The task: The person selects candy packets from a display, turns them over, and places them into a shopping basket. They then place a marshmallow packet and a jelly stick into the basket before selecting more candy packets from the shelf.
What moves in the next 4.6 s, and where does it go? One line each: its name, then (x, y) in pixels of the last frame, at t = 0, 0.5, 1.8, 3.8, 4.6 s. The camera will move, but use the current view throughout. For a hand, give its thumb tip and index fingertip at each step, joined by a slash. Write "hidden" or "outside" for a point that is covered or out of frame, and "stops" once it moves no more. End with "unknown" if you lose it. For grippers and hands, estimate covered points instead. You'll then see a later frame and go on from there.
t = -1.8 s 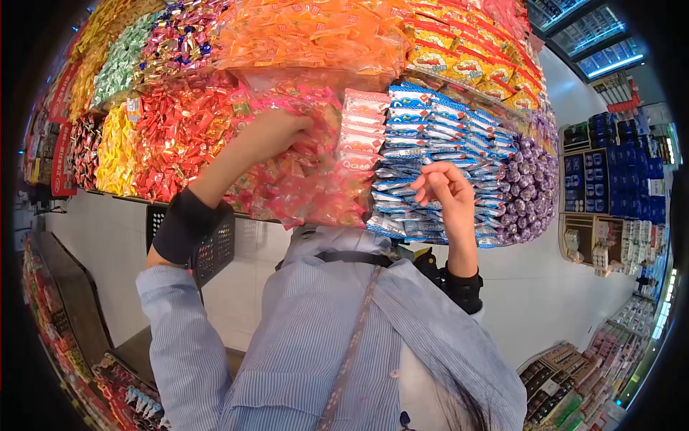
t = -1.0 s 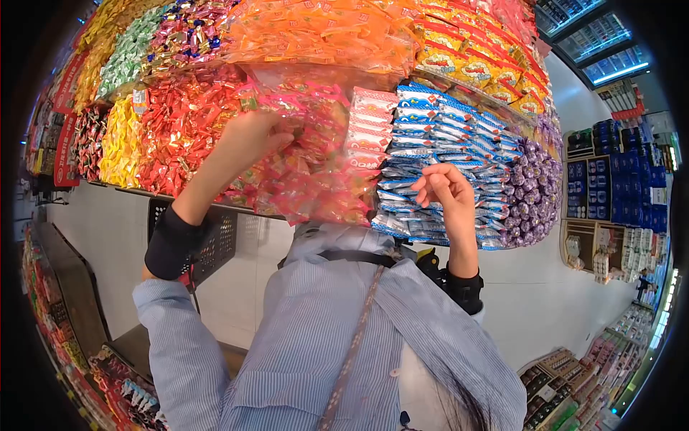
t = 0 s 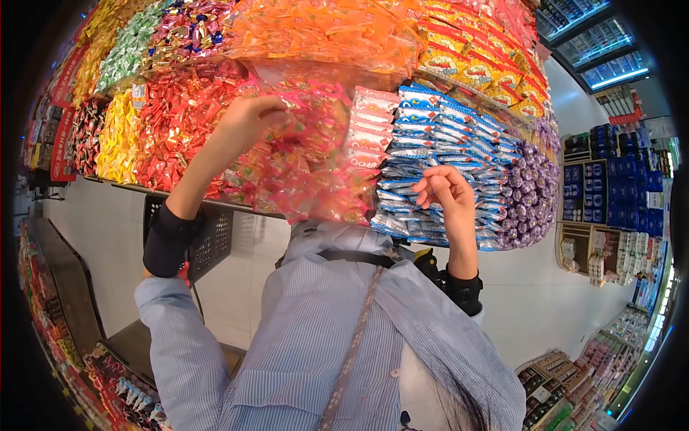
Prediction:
left hand: (282, 116)/(283, 109) (291, 138)/(292, 131) (339, 92)/(345, 87) (317, 134)/(321, 125) (240, 179)/(239, 165)

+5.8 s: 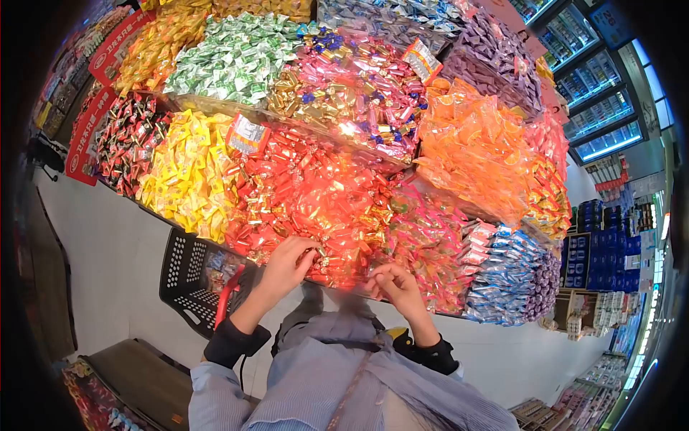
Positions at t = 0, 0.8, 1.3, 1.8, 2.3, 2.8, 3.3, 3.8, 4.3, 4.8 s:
yellow and red candy packet: (248, 135) (249, 135) (311, 199) (366, 282) (381, 290) (396, 293) (447, 300) (501, 305) (496, 316) (508, 317)
left hand: (313, 253)/(315, 246) (243, 138)/(231, 116) (290, 229)/(296, 232) (348, 310)/(356, 314) (372, 319)/(380, 319) (392, 318)/(400, 321) (443, 324)/(450, 325) (502, 306)/(511, 291) (497, 316)/(497, 309) (507, 318)/(507, 309)
right hand: (379, 276)/(373, 273) (387, 277)/(380, 275) (385, 273)/(377, 271) (392, 272)/(380, 259) (394, 270)/(388, 269) (411, 275)/(404, 273) (465, 286)/(458, 285) (519, 292)/(512, 288) (514, 301)/(508, 298) (524, 302)/(518, 301)

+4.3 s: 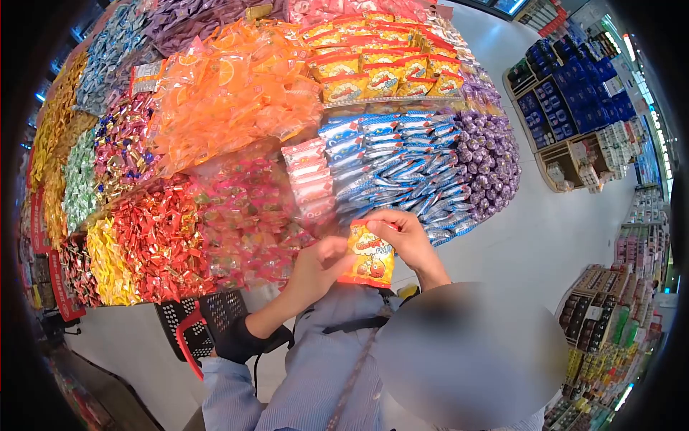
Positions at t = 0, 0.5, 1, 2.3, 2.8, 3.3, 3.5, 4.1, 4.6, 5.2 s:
yellow and red candy packet: (367, 254) (394, 245) (463, 209) (384, 51) (381, 53) (390, 61) hidden hidden hidden hidden
left hand: (353, 258)/(352, 246) (377, 253)/(375, 237) (452, 218)/(448, 201) (392, 79)/(387, 61) (394, 78)/(389, 57) (392, 63)/(390, 47) (398, 63)/(398, 46) (385, 223)/(381, 204) (313, 296)/(298, 286) (267, 355)/(257, 348)
right hand: (370, 224)/(362, 224) (397, 217)/(388, 218) (468, 203)/(457, 192) (392, 53)/(385, 45) (387, 51)/(380, 49) (501, 100)/(492, 92) (514, 146)/(506, 137) (460, 232)/(449, 225) (400, 256)/(389, 252) (317, 321)/(310, 317)

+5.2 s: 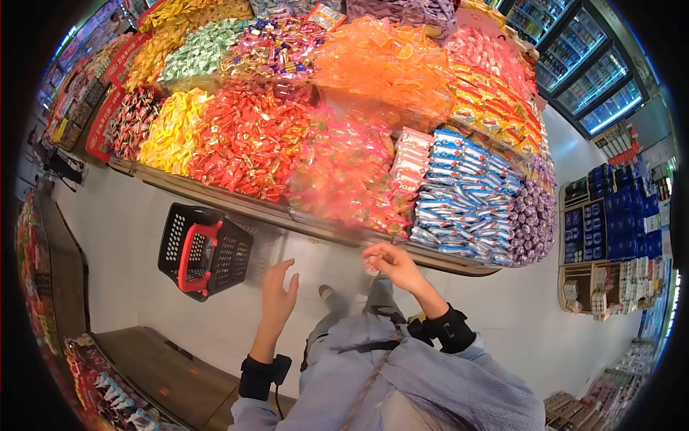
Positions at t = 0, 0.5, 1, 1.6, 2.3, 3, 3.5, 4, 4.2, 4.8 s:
black shopping basket with red handle: (205, 250) (205, 250) (205, 250) (205, 250) (197, 252) (247, 282) (290, 296) (310, 304) (308, 309) (319, 321)
left hand: (296, 276)/(292, 262) (285, 271)/(282, 258) (271, 255)/(268, 242) (208, 252)/(200, 240) (198, 258)/(195, 255) (282, 305)/(278, 296) (346, 342)/(342, 328) (263, 308)/(265, 304) (218, 278)/(220, 276) (212, 265)/(215, 262)
right hand: (372, 259)/(366, 255) (348, 256)/(343, 252) (346, 229)/(340, 227) (312, 261)/(309, 260) (276, 326)/(274, 322) (313, 364)/(311, 360) (324, 352)/(330, 347) (353, 374)/(349, 378) (340, 389)/(335, 394) (306, 401)/(300, 401)

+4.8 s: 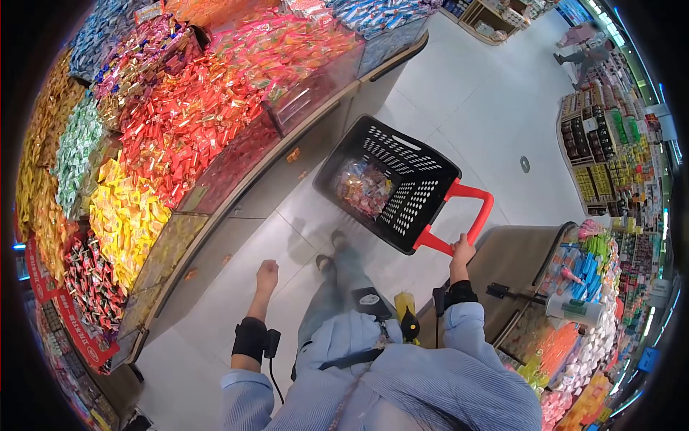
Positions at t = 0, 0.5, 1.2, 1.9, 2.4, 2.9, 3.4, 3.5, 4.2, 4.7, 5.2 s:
black shopping basket with red handle: (385, 185) (423, 182) (424, 162) (428, 150) (422, 143) stops
left hand: (275, 265)/(273, 262) (271, 255)/(270, 253) (299, 209)/(298, 211) (317, 178)/(315, 182) (349, 135)/(347, 138) (356, 133)/(355, 135) (360, 126)/(360, 129) (358, 125)/(357, 128) (369, 129)/(369, 132) (399, 118)/(400, 121) (397, 121)/(397, 123)
right hand: (463, 234)/(460, 240) (474, 230)/(470, 232) (494, 199)/(490, 202) (507, 174)/(502, 178) (496, 168)/(493, 173) (498, 165)/(500, 169) (473, 117)/(478, 111) (460, 119)/(464, 113) (420, 152)/(422, 152) (414, 160)/(416, 160) (408, 162)/(409, 161)

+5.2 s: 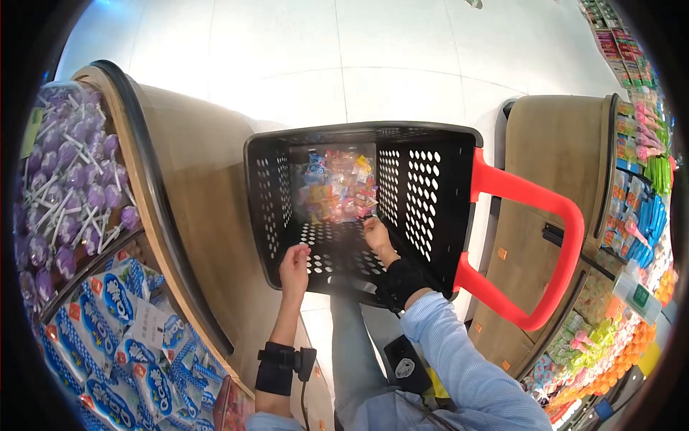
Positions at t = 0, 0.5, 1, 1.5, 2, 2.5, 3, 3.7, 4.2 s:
pink-edged clear marshmallow packet: hidden hidden hidden (336, 205) (341, 211) (332, 217) outside hidden hidden
left hand: (302, 251)/(306, 247) (297, 219)/(298, 214) (313, 207)/(312, 201) (314, 216)/(313, 208) (320, 227)/(320, 219) (334, 296)/(333, 282) outside unknown
right hand: (366, 227)/(366, 224) (348, 212)/(349, 205) (343, 206)/(342, 202) (341, 204)/(341, 203) (349, 210)/(348, 210) (344, 215)/(347, 215) outside unknown

